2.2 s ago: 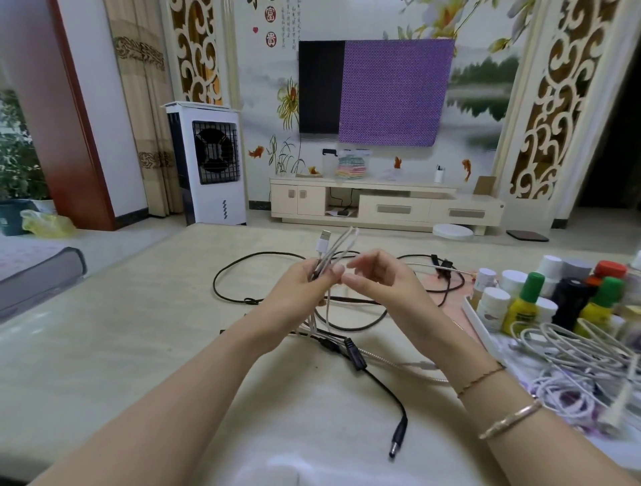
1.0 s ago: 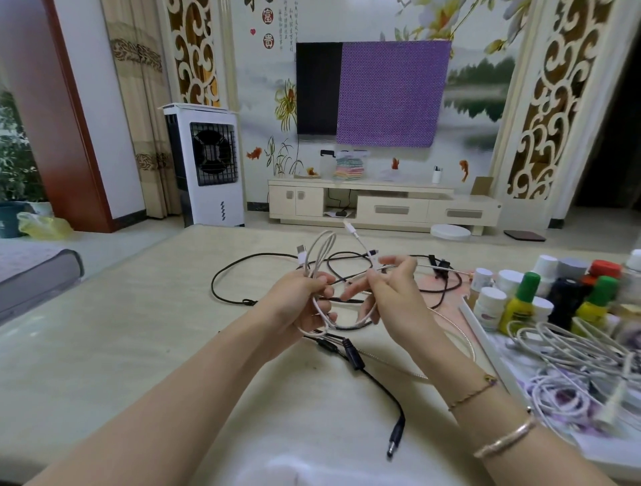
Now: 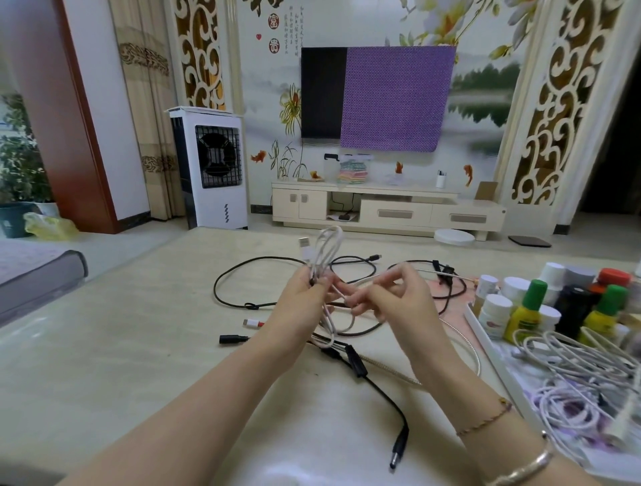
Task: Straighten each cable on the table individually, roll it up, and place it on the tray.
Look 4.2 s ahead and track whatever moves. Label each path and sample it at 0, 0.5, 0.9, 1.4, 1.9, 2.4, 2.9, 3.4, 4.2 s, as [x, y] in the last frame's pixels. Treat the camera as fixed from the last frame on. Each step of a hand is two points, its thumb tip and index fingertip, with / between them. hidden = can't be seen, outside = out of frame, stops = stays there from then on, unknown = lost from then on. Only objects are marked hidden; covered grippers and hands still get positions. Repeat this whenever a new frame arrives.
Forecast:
white USB cable: [324, 283] [335, 296] [337, 297] [328, 298] [313, 288] [317, 272] [348, 285] [348, 333] [358, 311]
left hand: [331, 271]/[340, 278] [354, 305]/[355, 276] [349, 321]/[359, 272] [338, 301]/[340, 296] [323, 272]/[320, 278] [323, 257]/[321, 275] [355, 276]/[349, 293] [346, 340]/[332, 357] [354, 314]/[355, 301]
right hand: [368, 293]/[373, 283] [338, 298]/[333, 290] [338, 299]/[337, 290] [345, 292]/[345, 294] [338, 300]/[342, 310] [376, 275]/[381, 281] [403, 246]/[356, 255] [347, 305]/[337, 309] [357, 313]/[355, 307]

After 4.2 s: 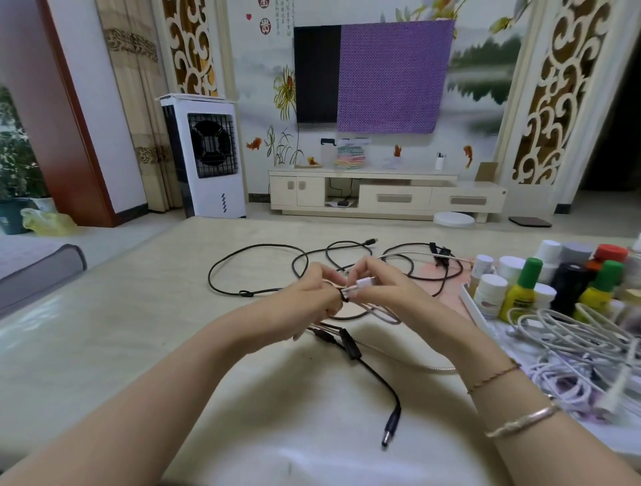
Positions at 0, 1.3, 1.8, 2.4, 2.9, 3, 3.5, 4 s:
white USB cable: [349, 294] [621, 359] [596, 351] [560, 339] stops
black two-prong power cord: [270, 291] [270, 291] [270, 291] [329, 332] [341, 273] [339, 280] [290, 299] [308, 347]
left hand: [345, 298]/[347, 285] outside/[603, 315] [531, 323]/[502, 295] [291, 313]/[309, 310] [327, 286]/[327, 294] [328, 282]/[333, 287] [260, 234]/[284, 233] [276, 284]/[289, 304]
right hand: [348, 297]/[347, 291] [634, 333]/[621, 308] [547, 302]/[527, 295] [328, 341]/[340, 336] [344, 273]/[345, 276] [338, 272]/[334, 281] [290, 330]/[280, 334] [339, 287]/[338, 286]

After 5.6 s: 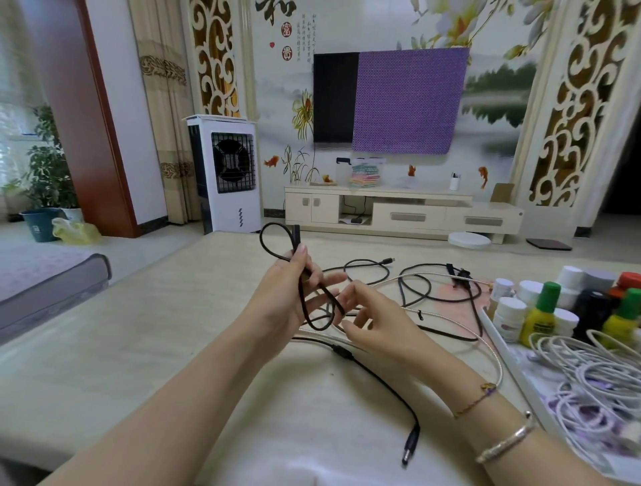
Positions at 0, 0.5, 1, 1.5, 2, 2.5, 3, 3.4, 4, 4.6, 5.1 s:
black two-prong power cord: [304, 281] [295, 319] [325, 319] [301, 285] [283, 271] [277, 275] [264, 273] [317, 322] [291, 289] [337, 305] [335, 304]
left hand: [303, 244]/[312, 265] [317, 285]/[308, 302] [365, 312]/[366, 312] [321, 277]/[329, 290] [304, 257]/[308, 279] [280, 247]/[295, 263] [279, 259]/[290, 253] [350, 301]/[347, 318] [317, 278]/[331, 291] [362, 305]/[359, 300] [358, 296]/[371, 308]
right hand: [342, 321]/[341, 313] [360, 310]/[349, 310] [365, 288]/[350, 273] [369, 312]/[352, 316] [351, 311]/[348, 317] [327, 342]/[313, 345] [379, 304]/[383, 306] [343, 324]/[346, 318] [388, 289]/[390, 290] [366, 275]/[363, 286] [382, 272]/[377, 259]

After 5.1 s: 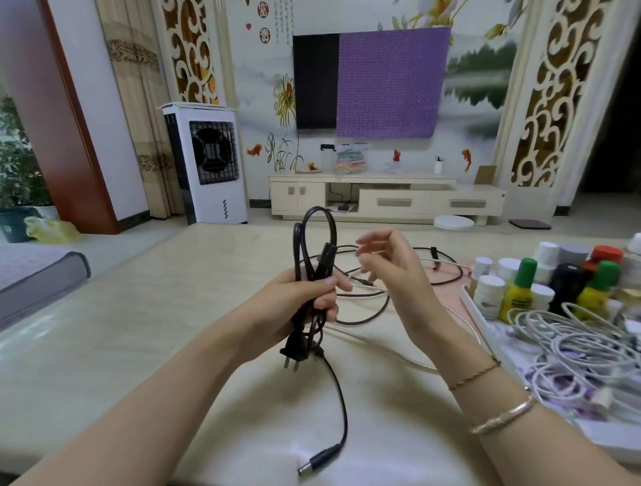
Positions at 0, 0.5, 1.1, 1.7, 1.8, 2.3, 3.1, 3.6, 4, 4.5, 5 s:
black two-prong power cord: [311, 289] [310, 289] [302, 278] [288, 261] [290, 259] [310, 265] [327, 301] [340, 295] [329, 307] [327, 294] [335, 300]
left hand: [337, 280]/[351, 291] [351, 292]/[348, 296] [340, 269]/[341, 265] [311, 249]/[303, 270] [312, 248]/[302, 270] [336, 246]/[327, 276] [350, 306]/[314, 306] [331, 265]/[322, 290] [323, 267]/[307, 298] [316, 254]/[314, 286] [361, 297]/[365, 287]
right hand: [361, 255]/[355, 242] [337, 278]/[326, 269] [329, 279]/[320, 278] [354, 258]/[371, 275] [363, 260]/[381, 274] [353, 222]/[325, 231] [332, 285]/[329, 297] [342, 265]/[347, 280] [338, 305]/[351, 297] [349, 260]/[353, 270] [353, 243]/[368, 271]

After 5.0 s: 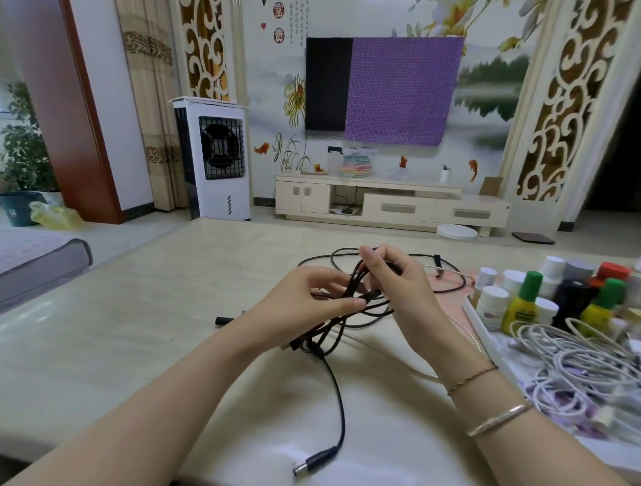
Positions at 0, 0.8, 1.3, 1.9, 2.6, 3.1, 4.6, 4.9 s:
black two-prong power cord: [340, 303] [331, 304] [424, 275] [640, 348] [579, 345] stops
beige braided cable with red and pink ends: [421, 373] [421, 373] [421, 373] [421, 373] [421, 373] [421, 373] [316, 332] [322, 317]
left hand: [366, 301]/[369, 292] [347, 298]/[327, 294] [415, 250]/[416, 271] [602, 298]/[592, 251] [550, 308]/[543, 288] [267, 300]/[290, 292] [332, 277]/[330, 295] [341, 301]/[335, 311]
right hand: [360, 247]/[374, 275] [353, 282]/[360, 255] [453, 230]/[464, 224] outside [624, 309]/[592, 296] [340, 320]/[340, 313] [330, 316]/[340, 311] [338, 292]/[352, 282]

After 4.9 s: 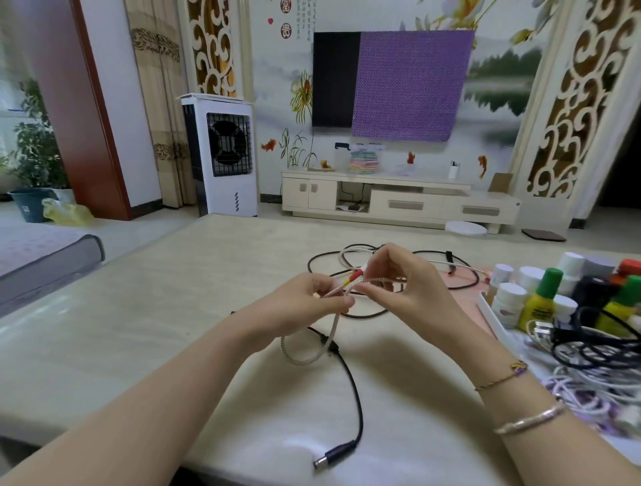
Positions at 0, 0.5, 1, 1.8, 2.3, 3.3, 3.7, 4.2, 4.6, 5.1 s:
beige braided cable with red and pink ends: [334, 313] [324, 272] [353, 261] [294, 255] [331, 308] [334, 275] [372, 292] [356, 279] [340, 275] [353, 288]
left hand: [356, 297]/[351, 306] [333, 269]/[346, 273] [372, 277]/[359, 279] [297, 223]/[302, 243] [373, 293]/[341, 299] [340, 274]/[348, 273] [378, 291]/[380, 288] [355, 265]/[360, 278] [334, 253]/[343, 270] [343, 266]/[372, 279]
right hand: [354, 287]/[368, 277] [390, 256]/[390, 258] [380, 242]/[381, 251] [374, 306]/[364, 311] [357, 298]/[362, 297] [397, 237]/[382, 253] [395, 233]/[384, 243] [378, 252]/[381, 248] [342, 289]/[338, 275] [344, 282]/[351, 279]

